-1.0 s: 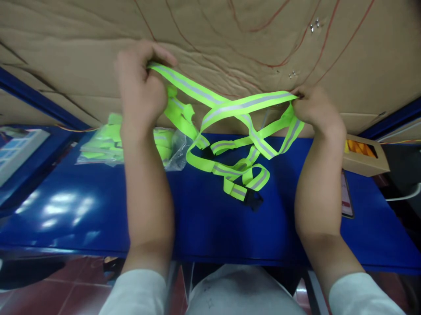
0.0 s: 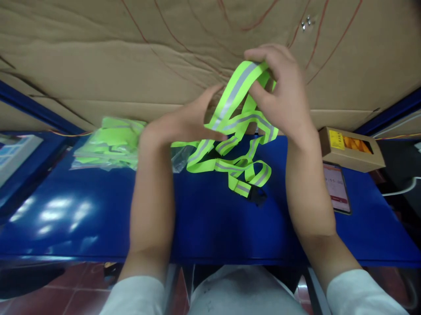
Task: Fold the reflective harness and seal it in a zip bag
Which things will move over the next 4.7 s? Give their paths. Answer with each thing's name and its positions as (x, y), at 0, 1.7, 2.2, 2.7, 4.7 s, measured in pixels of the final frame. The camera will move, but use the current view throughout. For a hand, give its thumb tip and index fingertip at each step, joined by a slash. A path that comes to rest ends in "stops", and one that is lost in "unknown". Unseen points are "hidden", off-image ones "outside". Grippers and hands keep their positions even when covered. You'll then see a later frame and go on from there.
neon green reflective harness: (237, 136) (218, 72) (255, 96) hidden (247, 157)
left hand: (230, 140)/(231, 88) outside unknown

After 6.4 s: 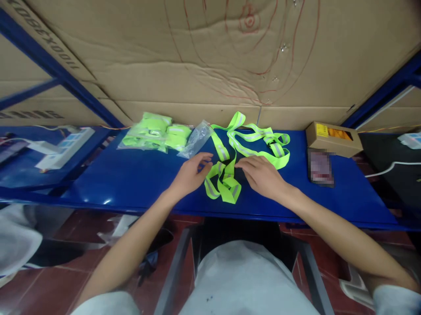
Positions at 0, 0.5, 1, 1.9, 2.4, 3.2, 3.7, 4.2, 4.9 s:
neon green reflective harness: (238, 153) (236, 154) (241, 153) (237, 148) (246, 154) (246, 158) (246, 160) stops
left hand: (212, 165)/(214, 158) (222, 160)/(219, 156) (227, 147)/(228, 155) (215, 153)/(217, 155) (206, 147)/(211, 146) (223, 150)/(223, 153) (217, 149)/(220, 146) (221, 151)/(220, 153) (215, 154)/(215, 156)
right hand: (244, 170)/(234, 168) (222, 152)/(227, 153) (227, 133)/(231, 136) (225, 114)/(230, 123) (236, 96)/(244, 113) (227, 121)/(234, 128) (224, 129)/(229, 135) (219, 134)/(222, 136) (215, 144)/(218, 146)

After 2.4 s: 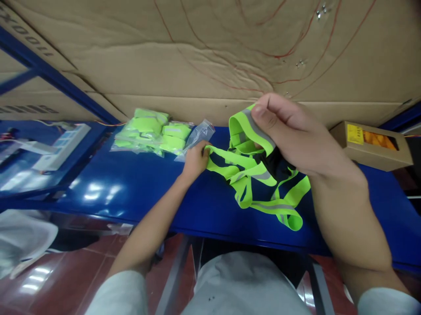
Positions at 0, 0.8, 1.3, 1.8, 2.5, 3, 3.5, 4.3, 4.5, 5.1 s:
neon green reflective harness: (255, 171) (254, 174) (254, 175) (249, 175) (250, 173) (251, 171) (249, 166) (259, 163) (263, 160) (272, 159)
left hand: (208, 151)/(213, 149) (226, 159)/(227, 162) (220, 156)/(223, 152) (224, 161)/(223, 163) (218, 161)/(218, 163) (221, 163)/(219, 164) (213, 159)/(220, 161) (248, 180)/(256, 187) (259, 178)/(267, 179) (281, 164)/(281, 155)
right hand: (245, 104)/(257, 127) (232, 129)/(240, 138) (228, 137)/(235, 143) (221, 143)/(226, 144) (217, 154)/(220, 155) (225, 147)/(230, 152) (292, 161)/(288, 159) (300, 143)/(299, 149) (317, 137)/(310, 142) (320, 92)/(311, 102)

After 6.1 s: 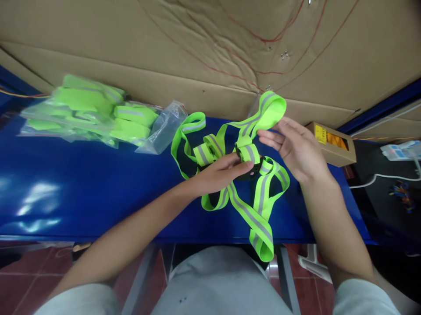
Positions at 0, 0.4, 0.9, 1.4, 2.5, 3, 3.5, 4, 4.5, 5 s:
neon green reflective harness: (240, 162) (237, 168) (228, 159) (229, 147) (239, 152) (237, 159) (236, 166) (241, 166) (238, 163) (239, 163)
left hand: (259, 165)/(257, 167) (247, 144)/(248, 152) (211, 120)/(224, 122) (228, 98)/(237, 99) (271, 53)/(266, 71) unknown
right hand: (277, 121)/(272, 126) (264, 162)/(261, 172) (255, 165)/(256, 165) (243, 181)/(247, 168) (254, 201)/(261, 181) (275, 174)/(275, 177) (265, 183)/(271, 192) (265, 108)/(266, 123) (264, 102)/(268, 113) (263, 116)/(263, 121)

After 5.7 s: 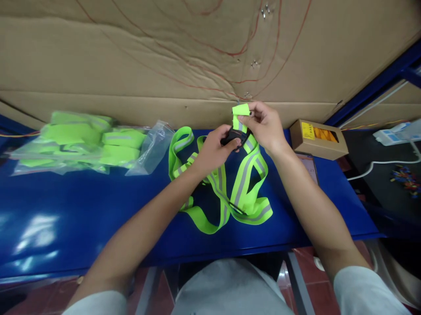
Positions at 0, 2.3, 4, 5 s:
neon green reflective harness: (225, 173) (221, 165) (219, 173) (217, 173)
left hand: (242, 140)/(240, 137) (227, 119)/(223, 119) (234, 147)/(237, 141) (234, 151)/(236, 143)
right hand: (233, 114)/(239, 113) (238, 151)/(237, 145) (262, 148)/(257, 144) (243, 149)/(245, 149)

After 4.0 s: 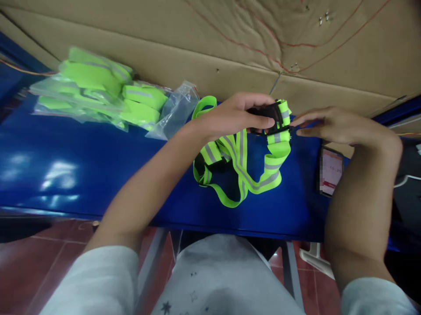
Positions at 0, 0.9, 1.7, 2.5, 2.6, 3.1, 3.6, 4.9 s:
neon green reflective harness: (242, 153) (242, 152) (241, 153) (240, 151) (240, 151) (244, 141) (251, 147) (251, 154)
left hand: (273, 126)/(279, 119) (271, 130)/(274, 123) (266, 154)/(276, 150) (211, 169)/(203, 154) (214, 166)/(207, 153) (212, 127)/(194, 113) (240, 149)/(232, 136) (249, 183)/(255, 178)
right hand: (295, 135)/(287, 130) (281, 130)/(278, 133) (279, 155)/(277, 149) (273, 165)/(269, 161) (274, 164)/(271, 164) (289, 153)/(284, 151) (278, 155)/(275, 160) (261, 190)/(264, 184)

